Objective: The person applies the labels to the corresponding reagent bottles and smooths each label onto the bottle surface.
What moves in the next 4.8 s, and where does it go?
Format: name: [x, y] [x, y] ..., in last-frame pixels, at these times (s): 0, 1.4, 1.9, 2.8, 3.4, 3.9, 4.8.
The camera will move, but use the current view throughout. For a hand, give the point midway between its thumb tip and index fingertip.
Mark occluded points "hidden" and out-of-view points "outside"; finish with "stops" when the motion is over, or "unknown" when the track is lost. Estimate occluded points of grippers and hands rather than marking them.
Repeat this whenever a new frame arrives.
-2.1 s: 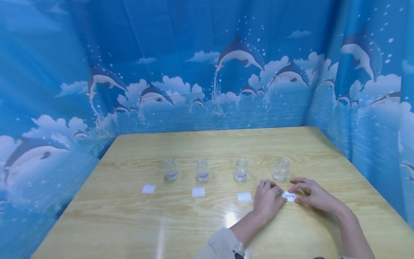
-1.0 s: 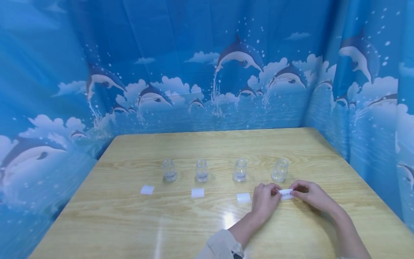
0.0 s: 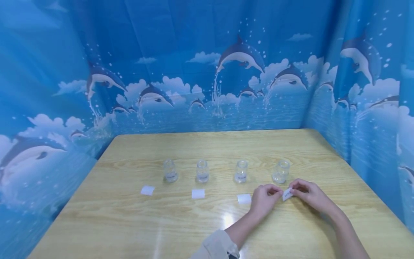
white label with printed text: [288, 194] [286, 191] [284, 192] [285, 191] [287, 190] [293, 189] [298, 186]
white label backing paper: hidden hidden hidden [281, 192] [283, 192] [284, 192] [289, 200]
right hand: [289, 190] [289, 186] [283, 192] [286, 187] [289, 186] [297, 186] [302, 183]

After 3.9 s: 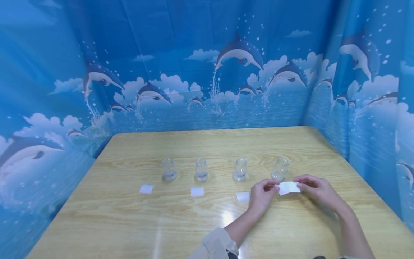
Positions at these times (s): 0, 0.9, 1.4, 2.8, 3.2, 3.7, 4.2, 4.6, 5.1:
white label with printed text: [292, 187] [297, 184] [296, 184] [286, 183] [285, 178] [288, 178] [284, 182] [284, 179] [283, 177]
white label backing paper: [283, 190] [288, 198] stops
left hand: [279, 187] [284, 196] [283, 193] [283, 183] [281, 182] [282, 184] [280, 184] [280, 181] [279, 179]
right hand: [296, 183] [301, 181] [300, 181] [286, 184] [287, 184] [294, 178] [289, 183] [289, 179] [288, 176]

